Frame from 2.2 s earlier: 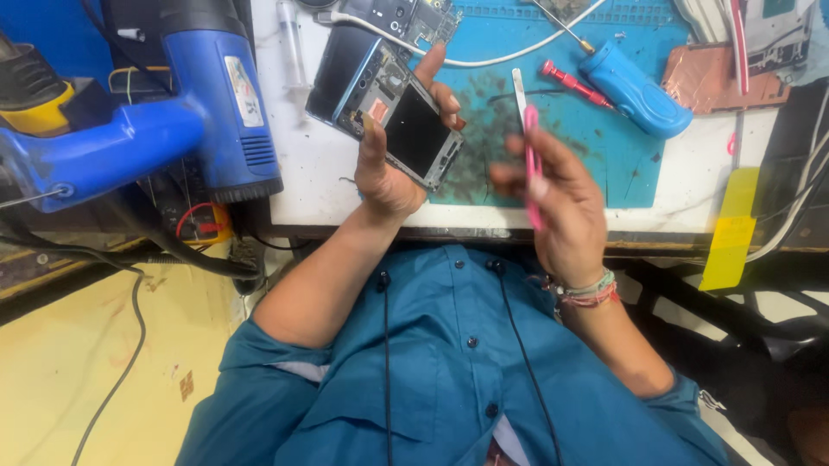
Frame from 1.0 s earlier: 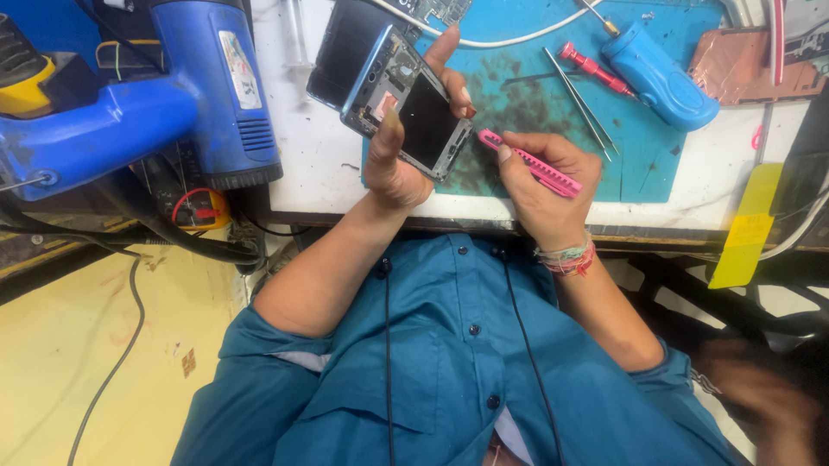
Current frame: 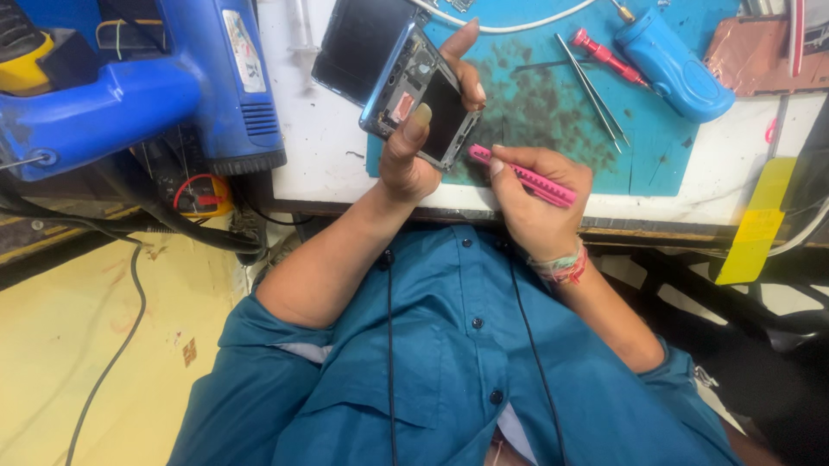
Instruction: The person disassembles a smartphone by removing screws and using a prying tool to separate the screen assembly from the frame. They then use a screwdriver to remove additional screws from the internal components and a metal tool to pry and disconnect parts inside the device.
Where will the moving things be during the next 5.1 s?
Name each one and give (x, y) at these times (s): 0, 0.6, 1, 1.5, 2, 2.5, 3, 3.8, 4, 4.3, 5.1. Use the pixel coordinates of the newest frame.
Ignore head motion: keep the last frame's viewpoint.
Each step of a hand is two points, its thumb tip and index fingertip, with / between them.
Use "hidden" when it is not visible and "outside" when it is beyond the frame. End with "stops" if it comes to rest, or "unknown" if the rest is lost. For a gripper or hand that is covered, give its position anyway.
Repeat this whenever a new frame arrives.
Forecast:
opened smartphone frame: (422, 96) (422, 95) (418, 97) (420, 98) (425, 103) (429, 111) (416, 97) (418, 98) (393, 81) (394, 77) (407, 69)
pink utility knife: (523, 176) (536, 153) (543, 148) (536, 156) (515, 188) (506, 198) (521, 172) (525, 142) (516, 145) (555, 116) (691, 16)
left hand: (425, 127)/(466, 38) (425, 124)/(464, 38) (423, 124)/(462, 35) (424, 127)/(462, 38) (440, 137)/(469, 52) (445, 144)/(472, 59) (414, 111)/(460, 39) (371, 89)/(471, 28) (337, 67)/(440, 2) (340, 82)/(432, 2) (376, 71)/outside
right hand: (497, 164)/(495, 153) (513, 139)/(510, 128) (520, 132)/(521, 121) (512, 139)/(512, 128) (494, 173)/(491, 164) (487, 188)/(481, 179) (501, 161)/(501, 147) (475, 160)/(522, 127) (490, 163)/(531, 120) unknown

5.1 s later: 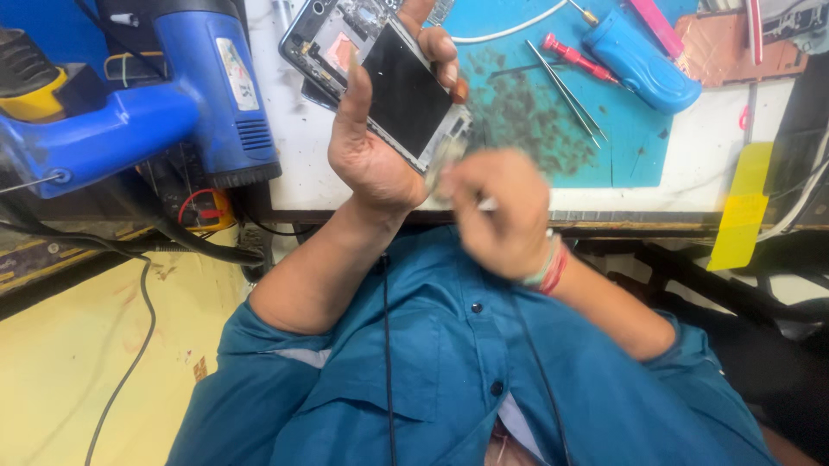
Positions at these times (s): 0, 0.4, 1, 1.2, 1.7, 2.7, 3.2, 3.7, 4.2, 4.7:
opened smartphone frame: (382, 75) (388, 87) (397, 99) (404, 98) (400, 102) (434, 115) (440, 122) (486, 117) (492, 83) (476, 69)
grey cleaning rag: (447, 166) (461, 143) (494, 191) (462, 196) (418, 212) (407, 239) (503, 163) (544, 157) (561, 162) (545, 169)
left hand: (352, 77)/(427, 9) (346, 81)/(432, 19) (328, 68)/(451, 33) (310, 76)/(466, 31) (324, 59)/(465, 34) (369, 78)/(495, 70) (454, 142)/(505, 66) (502, 112)/(520, 98) (504, 78)/(518, 59) (470, 66)/(483, 41)
right hand: (458, 163)/(462, 150) (470, 161)/(472, 165) (512, 186)/(519, 179) (485, 199)/(490, 187) (429, 212)/(427, 203) (434, 223)/(435, 211) (519, 163)/(516, 145) (544, 145)/(548, 127) (546, 152)/(561, 142) (535, 156)/(548, 154)

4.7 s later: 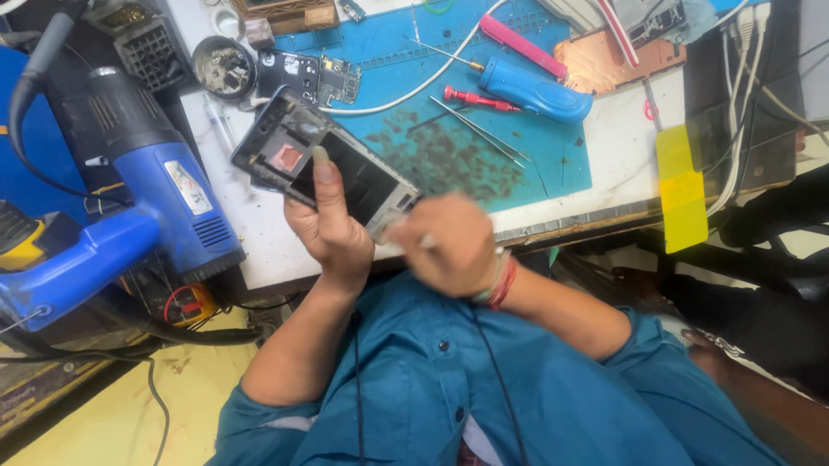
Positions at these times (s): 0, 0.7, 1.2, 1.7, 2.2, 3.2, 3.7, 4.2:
opened smartphone frame: (328, 166) (335, 172) (320, 178) (335, 175) (350, 186) (415, 227) stops
grey cleaning rag: (392, 233) (523, 86) (474, 91) stops
left hand: (320, 165)/(327, 144) (322, 170)/(339, 154) (322, 175)/(340, 166) (330, 178)/(345, 168) (350, 190)/(366, 180) (415, 223)/(431, 204) stops
right hand: (407, 216)/(409, 215) (541, 106)/(542, 86) (423, 218)/(420, 229) (401, 246)/(413, 230) (428, 207)/(426, 207) (457, 125)/(448, 151) (456, 157)/(446, 168) (440, 197)/(451, 182)

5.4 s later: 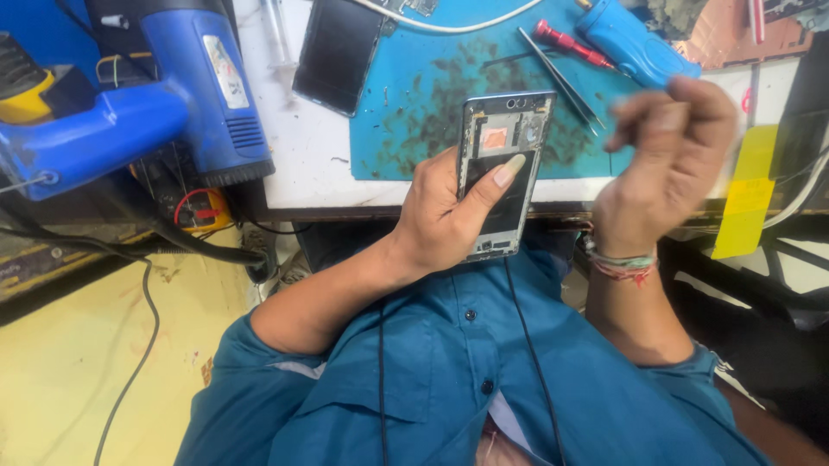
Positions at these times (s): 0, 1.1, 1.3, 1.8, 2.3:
right hand: (643, 111)/(655, 97) (573, 122)/(576, 117) (572, 123)/(575, 117) (564, 126)/(568, 122) (545, 144)/(531, 141)

